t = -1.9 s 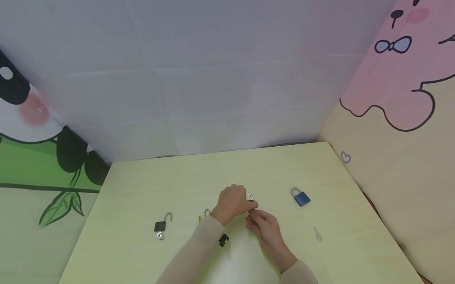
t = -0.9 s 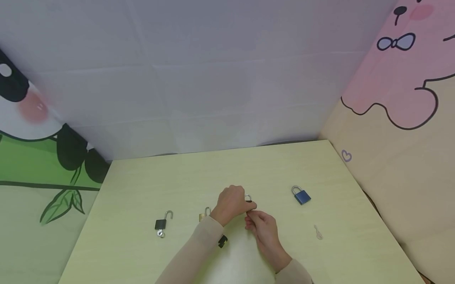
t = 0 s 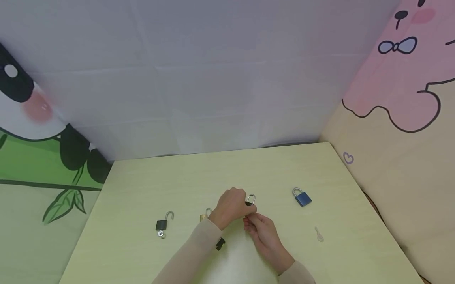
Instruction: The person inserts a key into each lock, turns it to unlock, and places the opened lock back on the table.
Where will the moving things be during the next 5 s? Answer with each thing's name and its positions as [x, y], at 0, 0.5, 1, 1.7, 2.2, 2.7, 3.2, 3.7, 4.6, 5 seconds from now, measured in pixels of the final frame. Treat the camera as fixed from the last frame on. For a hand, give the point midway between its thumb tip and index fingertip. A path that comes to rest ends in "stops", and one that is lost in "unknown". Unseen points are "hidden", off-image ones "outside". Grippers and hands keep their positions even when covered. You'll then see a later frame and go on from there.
right hand: [239, 214] [249, 214] [262, 210] [255, 211] [255, 214] [257, 213] [259, 214] [261, 215] [266, 220] [270, 223]

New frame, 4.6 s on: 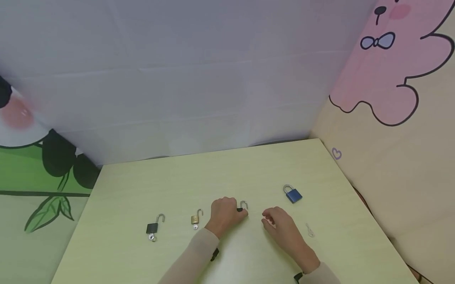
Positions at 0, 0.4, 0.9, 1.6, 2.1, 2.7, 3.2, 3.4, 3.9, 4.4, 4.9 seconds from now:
blue padlock: [293, 195] [293, 195] [293, 195] [293, 195] [296, 195] [299, 196] [292, 198] [291, 198] [285, 199] [283, 199] [287, 201]
left hand: [232, 211] [232, 212] [237, 208] [272, 200] [285, 193] [289, 195] [285, 196] [282, 196] [275, 199] [273, 198] [278, 200]
right hand: [256, 218] [261, 221] [266, 223] [283, 230] [290, 232] [304, 233] [310, 233] [309, 234] [306, 233] [300, 232] [295, 230]

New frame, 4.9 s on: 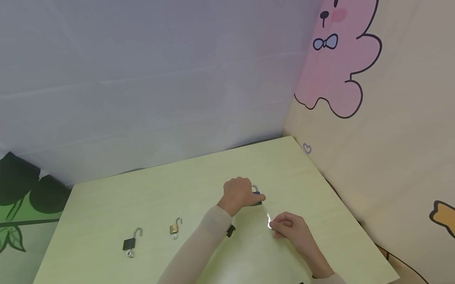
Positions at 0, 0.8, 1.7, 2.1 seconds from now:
blue padlock: [256, 196] [258, 196] [260, 198] [264, 200]
silver key: [269, 222] [258, 211] [259, 209] [263, 212]
right hand: [265, 224] [254, 212] [255, 210] [256, 214]

